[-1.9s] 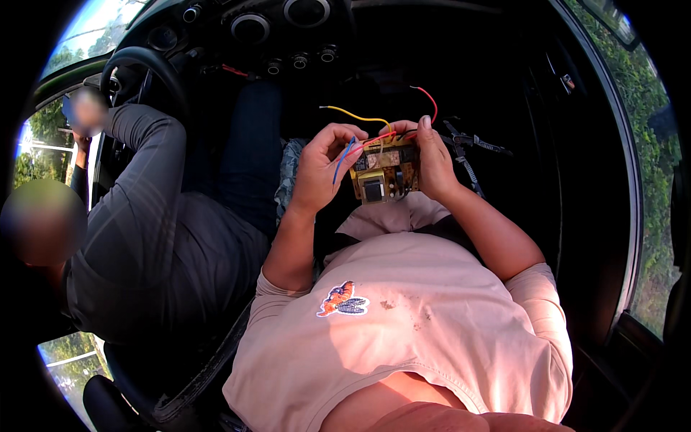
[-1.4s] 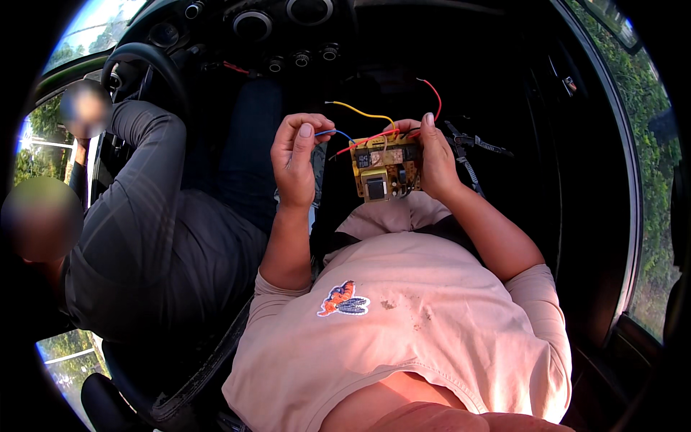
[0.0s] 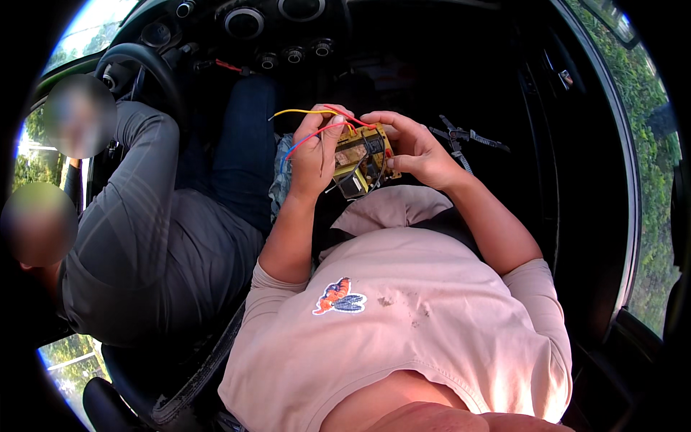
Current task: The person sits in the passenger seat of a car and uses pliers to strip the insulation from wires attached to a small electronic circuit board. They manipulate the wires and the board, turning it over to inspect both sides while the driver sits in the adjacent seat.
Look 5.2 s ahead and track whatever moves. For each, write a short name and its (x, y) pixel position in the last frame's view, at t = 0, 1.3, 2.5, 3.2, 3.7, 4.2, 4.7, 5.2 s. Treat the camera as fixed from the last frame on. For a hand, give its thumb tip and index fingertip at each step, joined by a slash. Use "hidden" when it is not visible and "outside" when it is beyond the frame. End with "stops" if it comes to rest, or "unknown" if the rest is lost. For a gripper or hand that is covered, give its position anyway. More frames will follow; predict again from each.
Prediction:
circuit board with colored wires: (362, 159) (364, 136) (375, 119) (380, 121) (380, 119) (371, 117) (361, 114) (358, 114)
left hand: (341, 116)/(347, 115) (348, 90)/(351, 87) (368, 162)/(336, 103) (368, 162)/(344, 107) (359, 152)/(356, 115) (354, 153)/(348, 122) (351, 142)/(344, 121) (321, 133)/(349, 119)
right hand: (392, 165)/(364, 120) (396, 114)/(354, 128) (415, 103)/(366, 110) (418, 101)/(373, 114) (412, 103)/(372, 118) (404, 107)/(370, 127) (385, 130)/(365, 128) (379, 148)/(365, 122)

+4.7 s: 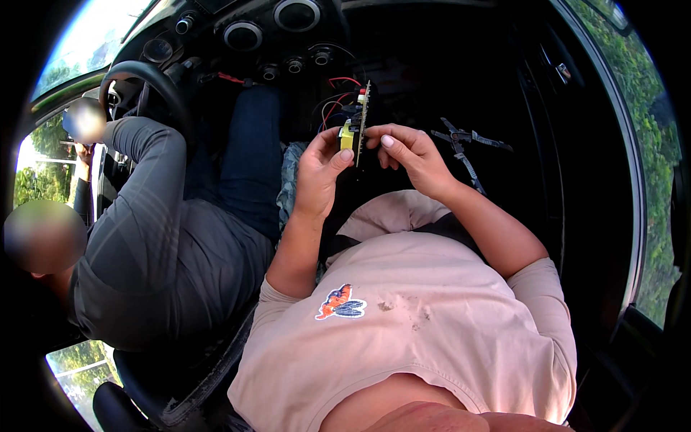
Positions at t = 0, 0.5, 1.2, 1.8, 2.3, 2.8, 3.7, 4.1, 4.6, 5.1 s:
left hand: (351, 150)/(343, 129) (322, 143)/(348, 127) (314, 143)/(345, 127) (308, 148)/(341, 125) (313, 151)/(347, 127) (311, 143)/(344, 126) (318, 150)/(348, 131) (344, 155)/(343, 134) (359, 153)/(344, 131) (348, 147)/(346, 130)
right hand: (383, 137)/(364, 135) (378, 154)/(362, 130) (375, 165)/(359, 149) (369, 184)/(349, 170) (367, 186)/(342, 162) (375, 171)/(362, 139) (381, 161)/(375, 149) (377, 160)/(365, 135) (378, 153)/(364, 132) (376, 152)/(365, 132)

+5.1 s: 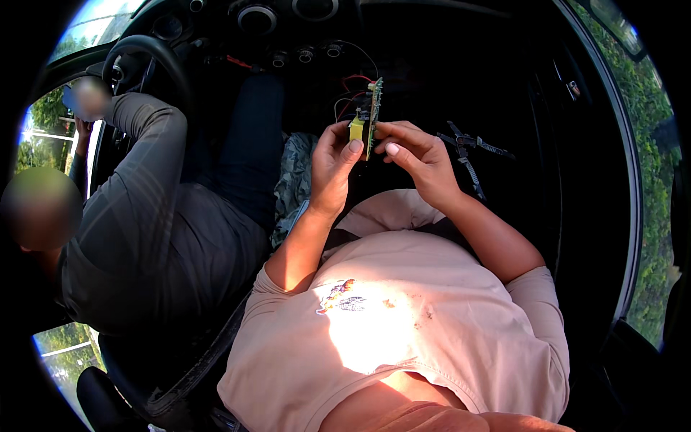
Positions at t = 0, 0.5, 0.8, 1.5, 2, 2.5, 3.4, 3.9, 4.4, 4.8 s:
circuit board with colored wires: (370, 119) (372, 120) (372, 120) (366, 119) (367, 120) (371, 123) (388, 151) (390, 153) stops
left hand: (358, 140)/(355, 124) (349, 136)/(359, 126) (341, 134)/(360, 127) (319, 130)/(350, 129) (318, 130)/(349, 127) (329, 131)/(353, 127) (357, 150)/(372, 144) (354, 148)/(374, 147) (355, 148)/(375, 148) (358, 150)/(380, 149)
right hand: (386, 148)/(376, 127) (385, 149)/(373, 129) (385, 150)/(373, 132) (415, 126)/(408, 114) (409, 128)/(404, 116) (403, 133)/(396, 120) (401, 140)/(403, 118) (398, 142)/(404, 117) (402, 142)/(407, 122) (405, 138)/(409, 122)

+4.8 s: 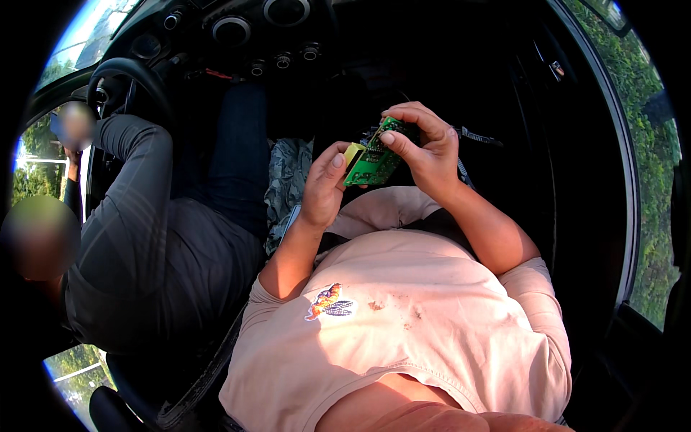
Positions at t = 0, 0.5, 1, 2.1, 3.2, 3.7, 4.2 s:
right hand: (382, 137)/(385, 120) (388, 127)/(384, 118) (384, 130)/(382, 119) (385, 130)/(383, 119) (369, 155)/(382, 119) (378, 135)/(381, 119) (382, 133)/(380, 119)

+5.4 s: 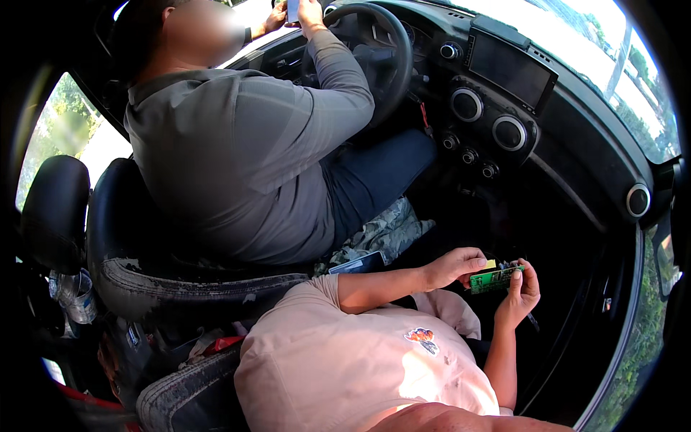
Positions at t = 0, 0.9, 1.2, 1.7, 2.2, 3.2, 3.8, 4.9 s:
circuit board with colored wires: (496, 278) (493, 277) (484, 276) stops
left hand: (484, 261)/(484, 270) (482, 261)/(484, 269) (473, 259)/(475, 266) (465, 256)/(470, 262) (462, 256)/(467, 263) (468, 253)/(472, 259) stops
right hand: (516, 270)/(519, 260) (513, 269)/(516, 262) (505, 268)/(508, 262) (491, 268)/(501, 260) (490, 269)/(499, 260) (494, 272)/(502, 260) (498, 270)/(503, 261) (506, 271)/(505, 261)

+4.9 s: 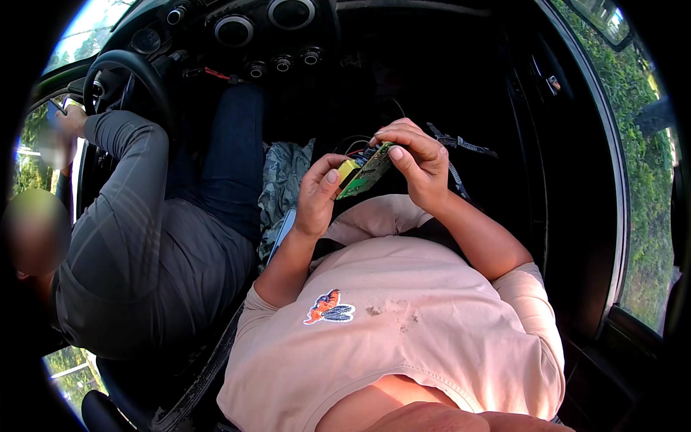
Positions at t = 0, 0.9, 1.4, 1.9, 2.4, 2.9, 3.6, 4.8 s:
circuit board with colored wires: (365, 172) (362, 173) (362, 173) (364, 173) (361, 171) (347, 135) (342, 141) (331, 137)
left hand: (332, 169)/(351, 162) (329, 166)/(349, 162) (329, 166)/(348, 162) (329, 166)/(348, 163) (340, 171)/(341, 163) (351, 174)/(328, 146) (360, 179)/(337, 138) (344, 174)/(327, 142)
right hand: (387, 150)/(377, 140) (375, 159)/(369, 140) (373, 164)/(368, 144) (367, 175)/(366, 146) (386, 156)/(373, 129) (389, 129)/(355, 137) (387, 142)/(351, 139) (370, 163)/(366, 123)

